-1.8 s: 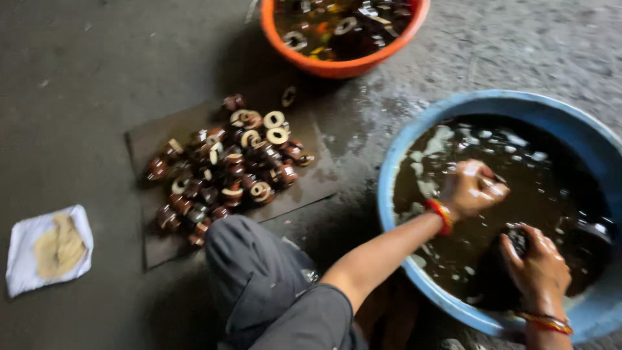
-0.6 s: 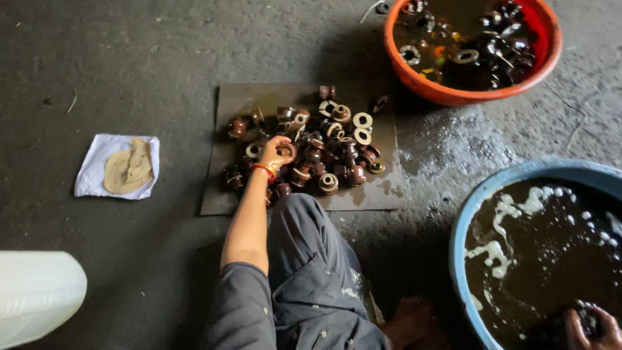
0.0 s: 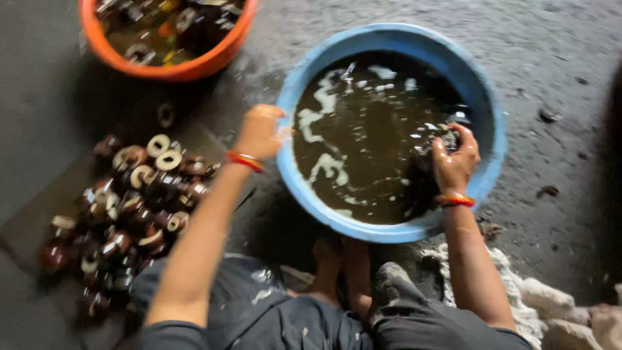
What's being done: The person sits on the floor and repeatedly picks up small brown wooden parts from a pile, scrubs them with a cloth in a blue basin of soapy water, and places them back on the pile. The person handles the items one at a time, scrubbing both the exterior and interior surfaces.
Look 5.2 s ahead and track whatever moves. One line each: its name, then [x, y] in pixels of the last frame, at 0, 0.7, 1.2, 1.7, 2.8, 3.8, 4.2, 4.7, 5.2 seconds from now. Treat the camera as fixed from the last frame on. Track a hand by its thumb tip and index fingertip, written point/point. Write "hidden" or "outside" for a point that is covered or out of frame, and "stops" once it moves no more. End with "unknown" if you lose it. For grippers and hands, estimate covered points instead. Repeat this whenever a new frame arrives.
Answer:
dark scrubbing cloth: [439, 146] [431, 141] [420, 112] [378, 117] [382, 100] [399, 101] [401, 104] [371, 85] [367, 92]
brown knob-shaped part with cream neck: hidden hidden [368, 133] [364, 129] [363, 99] [341, 92] [352, 108] [350, 108] [355, 100]
left hand: [291, 131]/[285, 117] [389, 172]/[394, 141] [357, 110]/[373, 124] [367, 105]/[371, 115] [369, 89]/[368, 96] [325, 77]/[347, 81] [339, 90]/[354, 96] [345, 90]/[359, 94] [349, 76]/[358, 88]
right hand: [438, 141]/[451, 127] [423, 148]/[435, 127] [416, 122]/[416, 97] [381, 124]/[376, 104] [384, 115]/[382, 99] [406, 113]/[401, 85] [401, 111]/[391, 98] [364, 118]/[352, 80] [361, 121]/[365, 79]

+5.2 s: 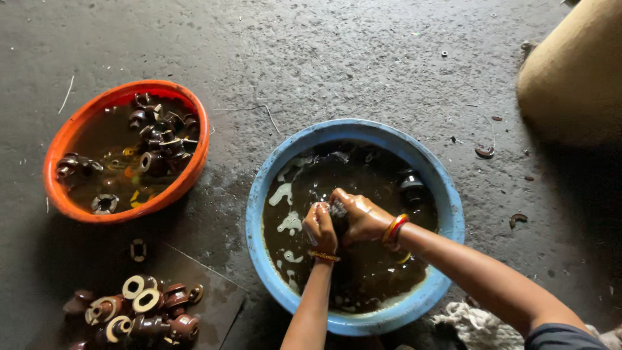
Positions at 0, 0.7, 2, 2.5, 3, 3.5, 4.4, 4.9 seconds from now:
dark scrubbing cloth: [338, 213] [364, 192] [349, 193] [344, 202] [371, 194] [380, 184] [359, 204] [347, 216]
brown knob-shaped part with cream neck: [330, 222] [320, 212] [341, 208] [341, 215] [340, 209] [342, 202] [344, 213] [340, 228]
left hand: [319, 204]/[329, 209] [316, 205]/[315, 201] [369, 218]/[336, 192] [363, 218]/[341, 198] [361, 214]/[342, 198] [349, 195]/[346, 197] [338, 206]/[337, 198] [336, 210]/[346, 211]
right hand: [341, 240]/[334, 202] [363, 206]/[361, 181] [340, 188]/[348, 189] [339, 208]/[342, 196] [370, 199]/[376, 193] [390, 188]/[381, 181] [351, 204]/[351, 195] [344, 235]/[340, 221]

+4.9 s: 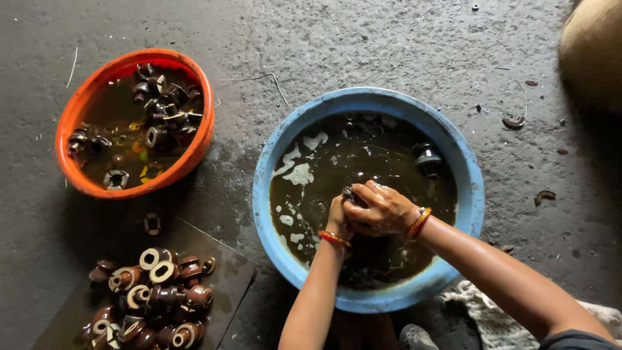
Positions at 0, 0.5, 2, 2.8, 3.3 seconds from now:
dark scrubbing cloth: [355, 197] [356, 181] [345, 193] [350, 184] [374, 171]
brown knob-shaped part with cream neck: [350, 206] [340, 195] [343, 203] [344, 196] [360, 193]
left hand: [346, 187]/[357, 189] [322, 183]/[333, 182] [337, 185]/[352, 181] [340, 180]/[354, 182] [342, 180]/[345, 187]
right hand: [352, 216]/[348, 202] [344, 175]/[349, 180] [353, 214]/[339, 203] [336, 207]/[342, 192] [366, 160]/[367, 170]

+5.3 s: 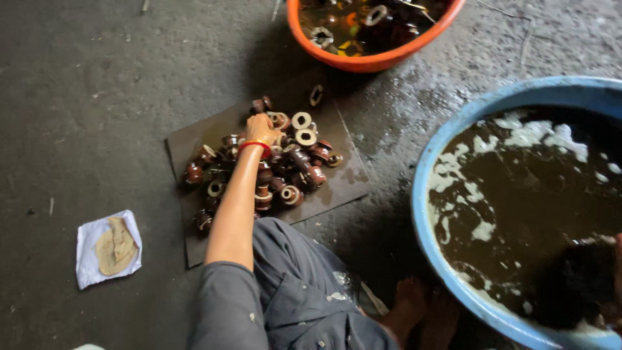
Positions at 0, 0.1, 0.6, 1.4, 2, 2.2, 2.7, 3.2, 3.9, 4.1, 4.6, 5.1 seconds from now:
dark scrubbing cloth: [588, 272] [596, 271] outside [593, 227] [577, 219] [594, 217] [566, 199] [591, 200] [610, 186] [587, 191] [571, 182] [555, 188]
glossy brown knob-shaped part: hidden hidden hidden hidden [549, 151] [536, 163] [520, 195] [530, 193] [528, 185] [527, 181] [512, 188] [517, 179]
left hand: [285, 126]/[276, 121] [306, 120]/[298, 114] [561, 188]/[565, 151] [543, 144]/[537, 134] [572, 156]/[564, 140] [557, 136]/[548, 141] [539, 170]/[549, 184] [529, 172]/[553, 186] [518, 157]/[546, 162] [518, 156]/[544, 159] [518, 160]/[545, 180] [517, 153]/[521, 170]
right hand: [605, 243]/[602, 256] [615, 242]/[610, 255] outside [562, 238]/[564, 214] [558, 233]/[553, 213] [592, 223]/[598, 197] [543, 218]/[548, 196] [593, 186]/[583, 191] [568, 197]/[604, 173] [567, 195]/[574, 167] [552, 202]/[560, 189] [551, 180]/[559, 184]

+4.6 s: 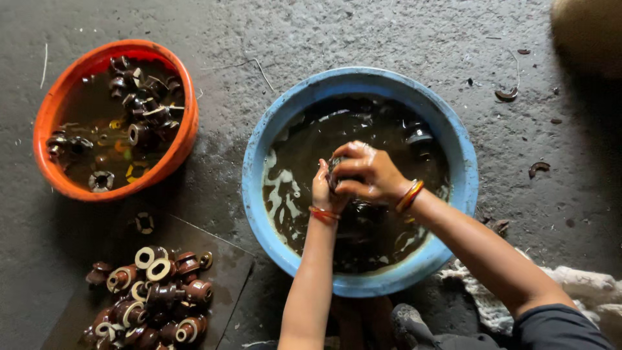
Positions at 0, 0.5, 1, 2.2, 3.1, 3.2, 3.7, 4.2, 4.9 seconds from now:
dark scrubbing cloth: [339, 166] [344, 169] [345, 170] [336, 164] [343, 163] [346, 159] [367, 135] [355, 148] [353, 150]
glossy brown knob-shaped part: [334, 179] [330, 172] [338, 178] [330, 176] [336, 175] [341, 170] [319, 166] [319, 169] [345, 168]
left hand: [321, 159]/[344, 160] [314, 157]/[327, 165] [329, 153]/[338, 165] [322, 159]/[335, 154] [328, 159]/[339, 154] [330, 155]/[340, 156] [332, 159]/[321, 162] [326, 153]/[320, 152] [337, 154]/[339, 158]
right hand: [342, 186]/[338, 175] [337, 166]/[343, 164] [340, 185]/[338, 181] [332, 176]/[330, 161] [338, 167]/[340, 158] [341, 161]/[343, 155] [364, 146]/[363, 132] [345, 152]/[337, 142] [347, 145]/[349, 144]

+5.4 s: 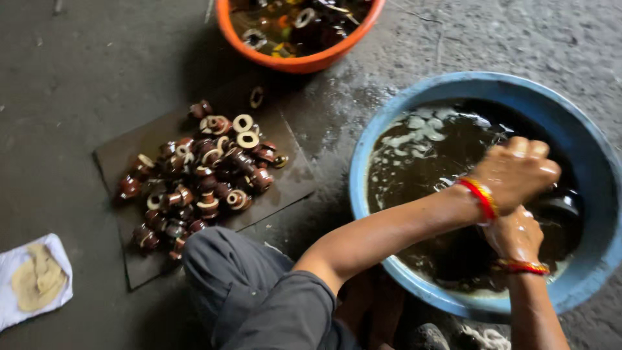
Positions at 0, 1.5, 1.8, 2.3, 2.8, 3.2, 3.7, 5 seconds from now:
dark scrubbing cloth: [498, 222] hidden [499, 225] [519, 212] [498, 209] [468, 210] [442, 194] [489, 184]
glossy brown knob-shaped part: [525, 167] [130, 161] [154, 153] hidden hidden hidden hidden hidden
brown and cream ring part: hidden hidden hidden hidden hidden [442, 178] [423, 187] [432, 167]
left hand: [531, 180]/[535, 174] [156, 151]/[159, 150] [310, 112]/[310, 110] [454, 212]/[478, 172] [438, 189]/[454, 166] [440, 158]/[444, 170] [432, 159]/[445, 173] [418, 140]/[431, 152]

